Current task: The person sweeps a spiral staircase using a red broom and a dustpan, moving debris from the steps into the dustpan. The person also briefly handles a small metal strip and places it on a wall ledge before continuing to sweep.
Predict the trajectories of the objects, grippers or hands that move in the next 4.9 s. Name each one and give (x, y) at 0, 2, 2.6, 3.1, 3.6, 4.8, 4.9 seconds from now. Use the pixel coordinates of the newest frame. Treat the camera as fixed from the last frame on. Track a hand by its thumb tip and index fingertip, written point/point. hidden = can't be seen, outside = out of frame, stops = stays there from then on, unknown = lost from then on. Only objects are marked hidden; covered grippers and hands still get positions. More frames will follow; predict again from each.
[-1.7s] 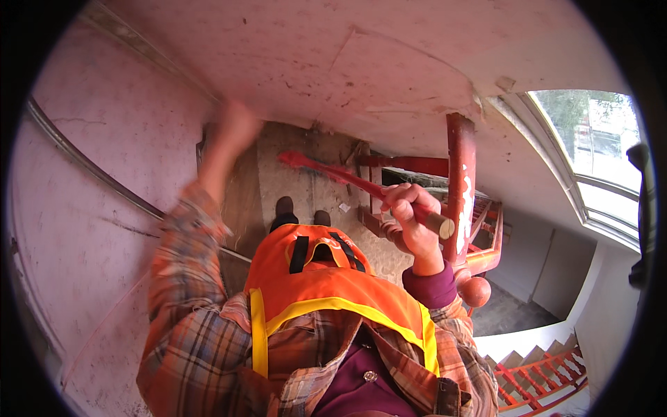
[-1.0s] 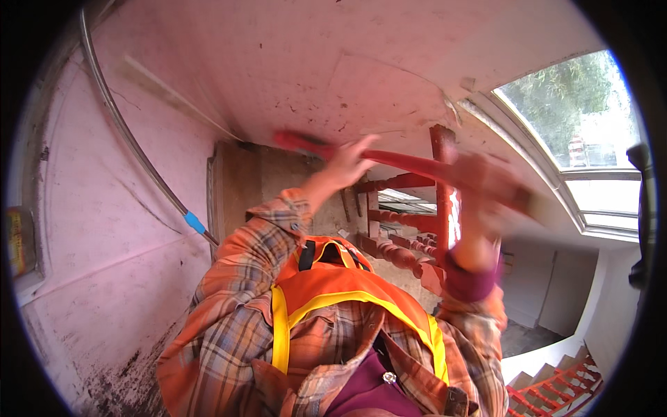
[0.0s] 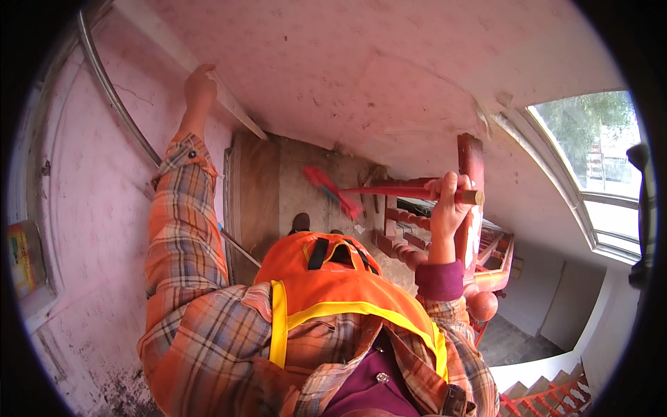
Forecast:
red broom: (391, 191) (473, 217) (385, 212) (347, 221) (364, 243) (396, 289) (395, 294)
long white trim strip: (200, 73) (215, 86) stops
left hand: (208, 81)/(213, 70) (526, 306)/(527, 302) (389, 207)/(387, 206) (353, 219)/(348, 221) (373, 243)/(373, 244) (395, 285)/(394, 285) (395, 294)/(393, 293)

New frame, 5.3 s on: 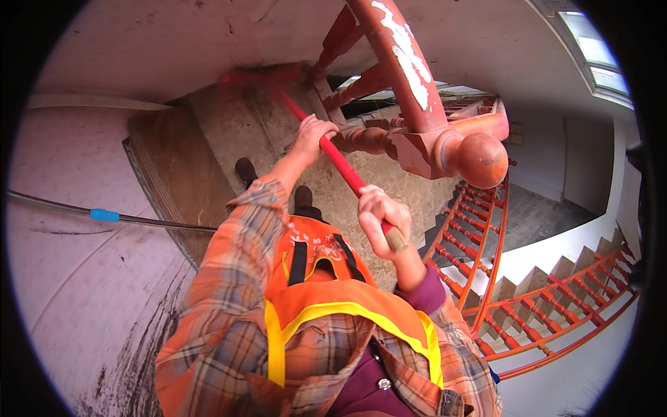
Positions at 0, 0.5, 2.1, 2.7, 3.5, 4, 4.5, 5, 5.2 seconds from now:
red broom: (325, 143) (332, 153) hidden (231, 204) (302, 240) stops
metal scraper with wooden handle: hidden hidden (285, 154) (253, 143) (233, 293) (267, 336) (268, 326) stops
right hand: (381, 221)/(389, 231) (391, 248)/(402, 257) (292, 153)/(288, 156) (261, 149)/(264, 136) (269, 284)/(251, 277) (293, 315)/(279, 317) (291, 327)/(288, 323) (291, 323)/(291, 327) (294, 325)/(293, 326)

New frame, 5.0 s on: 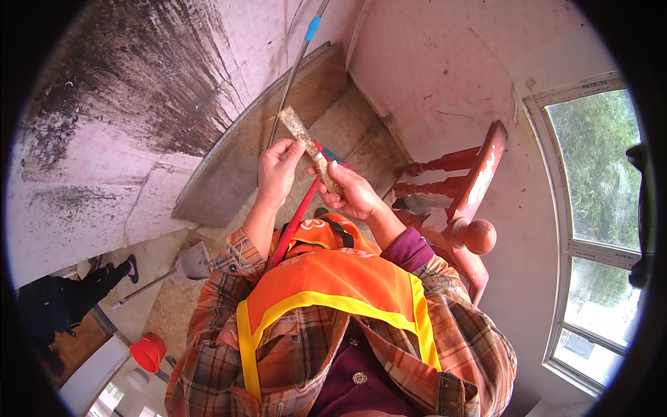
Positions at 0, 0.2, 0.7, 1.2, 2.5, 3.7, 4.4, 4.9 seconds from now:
red broom: (302, 208) (302, 208) (302, 208) (302, 208) (285, 144) (255, 186) (251, 191) (247, 191)
metal scraper with wooden handle: (311, 149) (314, 150) (359, 146) hidden (163, 311) outside stops
left hand: (302, 145)/(304, 152) (303, 143)/(302, 152) (255, 151)/(248, 150) (300, 193)/(288, 187) (166, 318)/(166, 310) outside stops
right hand: (335, 162)/(311, 173) (333, 165)/(313, 174) (357, 150)/(349, 152) (332, 189)/(332, 178) (240, 137)/(238, 132) (190, 154)/(198, 154) (185, 173)/(194, 172) (181, 174)/(190, 173)

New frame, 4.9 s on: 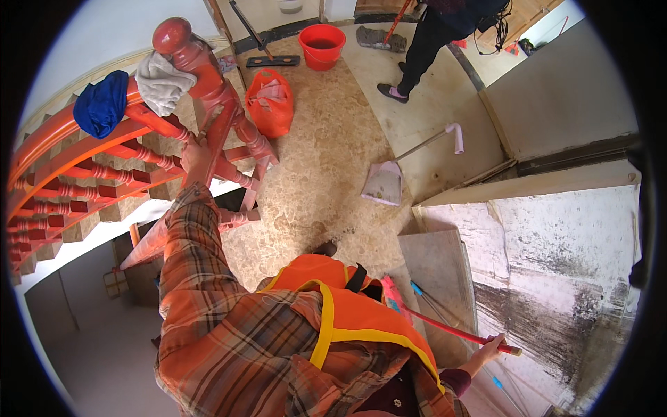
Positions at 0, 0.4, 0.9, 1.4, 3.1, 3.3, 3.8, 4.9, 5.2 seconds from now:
red broom: (450, 328) (453, 331) (466, 360) outside hidden hidden hidden outside outside
pair of rusty rebar rods: hidden hidden (369, 346) (369, 346) (365, 349) (365, 350) (374, 354) outside outside
left hand: (203, 139)/(193, 135) (212, 131)/(190, 123) (369, 211)/(373, 209) (424, 387)/(434, 387) unknown
right hand: (504, 334)/(500, 336) (499, 337)/(495, 339) (479, 372)/(474, 373) outside (360, 342)/(360, 338) (362, 343)/(362, 340) (371, 346)/(372, 343) outside outside

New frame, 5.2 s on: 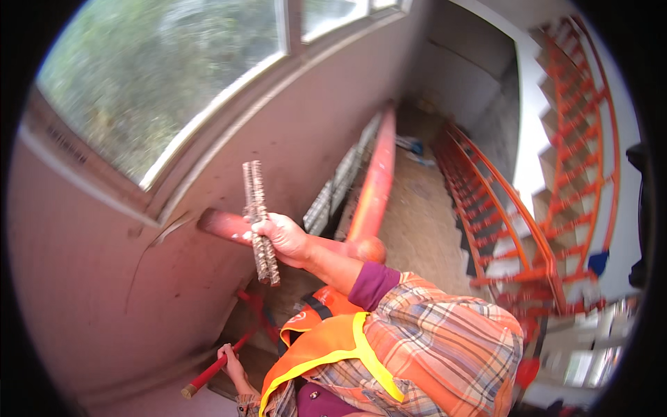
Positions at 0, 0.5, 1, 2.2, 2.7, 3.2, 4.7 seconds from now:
red broom: (231, 352) (237, 322) (193, 309) (195, 319) stops
pair of rusty rebar rods: (260, 222) (334, 236) (282, 172) (292, 172) (306, 167) (344, 219) (505, 311)
left hand: (226, 345)/(228, 347) (236, 318)/(237, 317) (173, 292)/(169, 293) (157, 115)/(142, 89) (162, 101)/(147, 78) (224, 221)/(227, 214) (495, 307)/(488, 313)
right hand: (255, 225)/(247, 219) (343, 241)/(327, 223) (299, 177)/(286, 171) (301, 176)/(290, 168) (315, 172)/(302, 164) (350, 224)/(334, 210) (500, 308)/(499, 302)

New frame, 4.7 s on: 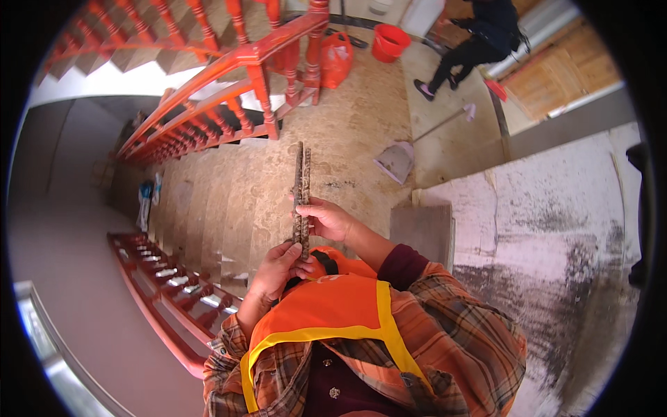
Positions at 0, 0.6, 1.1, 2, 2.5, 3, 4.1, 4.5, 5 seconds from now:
pair of rusty rebar rods: (302, 203) (371, 198) (408, 208) (444, 307) outside outside outside stops
left hand: (297, 245)/(306, 251) (363, 205)/(363, 215) (400, 204)/(397, 213) (424, 202)/(416, 204) (432, 280)/(427, 279) (449, 311)/(445, 311) (459, 335)/(456, 335) (460, 335)/(456, 335) (459, 391)/(450, 392)
right hand: (299, 208)/(290, 199) (365, 195)/(363, 196) (404, 202)/(401, 201) (450, 303)/(450, 301) outside outside outside outside outside

